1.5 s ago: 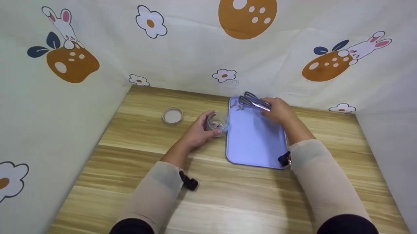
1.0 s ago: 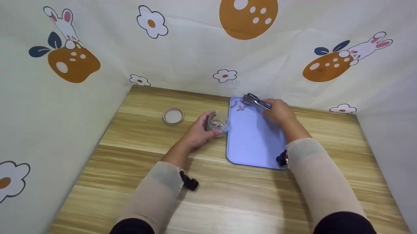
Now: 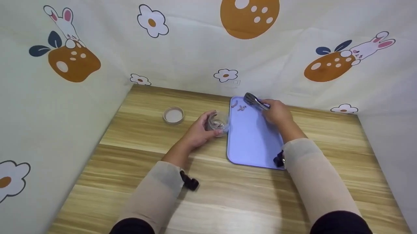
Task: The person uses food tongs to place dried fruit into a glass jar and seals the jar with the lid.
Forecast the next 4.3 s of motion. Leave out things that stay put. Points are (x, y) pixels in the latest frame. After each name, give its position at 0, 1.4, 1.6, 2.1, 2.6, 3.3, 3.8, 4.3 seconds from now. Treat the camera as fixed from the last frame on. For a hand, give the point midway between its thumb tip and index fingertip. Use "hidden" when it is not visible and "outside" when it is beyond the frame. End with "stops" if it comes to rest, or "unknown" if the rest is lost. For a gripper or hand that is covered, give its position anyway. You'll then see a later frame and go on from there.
metal food tongs: (258, 103) (247, 109) (243, 112) (239, 119) (236, 120) (247, 113) (254, 112) (259, 111)
right hand: (260, 108) (248, 115) (243, 118) (238, 124) (237, 125) (249, 118) (256, 117) (260, 116)

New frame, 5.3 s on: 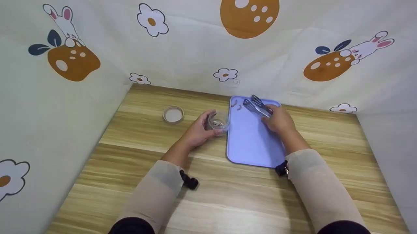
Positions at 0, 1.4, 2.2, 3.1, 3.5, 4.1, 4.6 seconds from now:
metal food tongs: (260, 108) (260, 105) (262, 105) (256, 108) (248, 112) (240, 119) (239, 118)
right hand: (261, 114) (264, 111) (265, 111) (258, 114) (250, 118) (242, 126) (241, 123)

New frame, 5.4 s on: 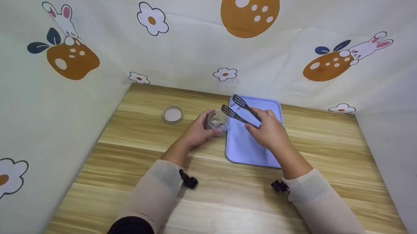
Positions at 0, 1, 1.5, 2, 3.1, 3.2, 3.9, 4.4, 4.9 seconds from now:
metal food tongs: (244, 114) (252, 108) (255, 105) (256, 104) (252, 106) (250, 107) (240, 117) (237, 122) (236, 120)
right hand: (246, 119) (254, 114) (257, 112) (260, 110) (254, 113) (252, 115) (242, 124) stops

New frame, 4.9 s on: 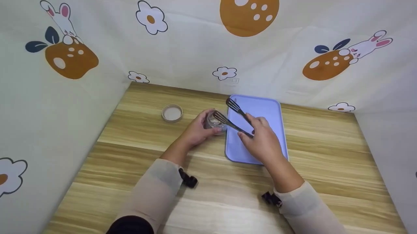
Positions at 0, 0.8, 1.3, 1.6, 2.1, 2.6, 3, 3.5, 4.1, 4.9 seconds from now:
metal food tongs: (236, 120) (247, 113) (249, 105) (246, 106) (246, 105) (250, 104) (250, 104) (251, 103) (240, 109) (231, 117)
dried fruit strip: (233, 102) (233, 102) (233, 102) (233, 102) (233, 102) (242, 107) (242, 107) (241, 106) hidden hidden
right hand: (239, 125) (252, 118) (253, 110) (250, 112) (251, 112) (255, 112) (256, 112) (255, 112) (243, 118) (233, 123)

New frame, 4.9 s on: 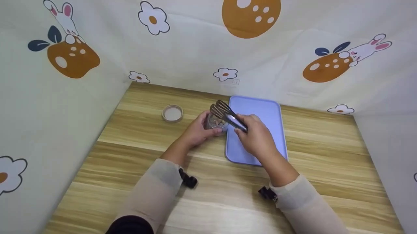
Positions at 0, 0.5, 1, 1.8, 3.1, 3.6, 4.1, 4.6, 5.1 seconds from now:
metal food tongs: (231, 118) (246, 118) (290, 119) (325, 127) (331, 129) (333, 139) stops
right hand: (233, 124) (250, 123) (292, 124) (325, 131) (331, 134) (307, 117) (281, 114) (255, 111) (235, 108)

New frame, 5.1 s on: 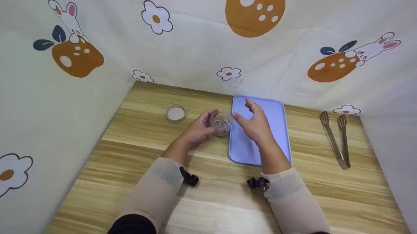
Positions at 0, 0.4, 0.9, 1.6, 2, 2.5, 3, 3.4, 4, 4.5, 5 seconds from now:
small glass jar: (221, 123) (220, 123) (221, 123) (221, 122) (221, 122) (221, 122) (220, 122) (220, 123) (220, 122) (223, 118) (223, 114)
round beige jar lid: (175, 113) (175, 113) (175, 113) (175, 113) (175, 113) (175, 113) (175, 113) (175, 113) (177, 114) (183, 109) (191, 107)
left hand: (217, 122) (217, 121) (214, 120) (211, 119) (196, 108) (175, 99) (167, 105) (171, 109) (174, 113) (180, 110) (190, 107)
right hand: (238, 108) (226, 112) (220, 120) (218, 123) (218, 124) (217, 125) (217, 125) (217, 125) (217, 125) (220, 121) (220, 117)

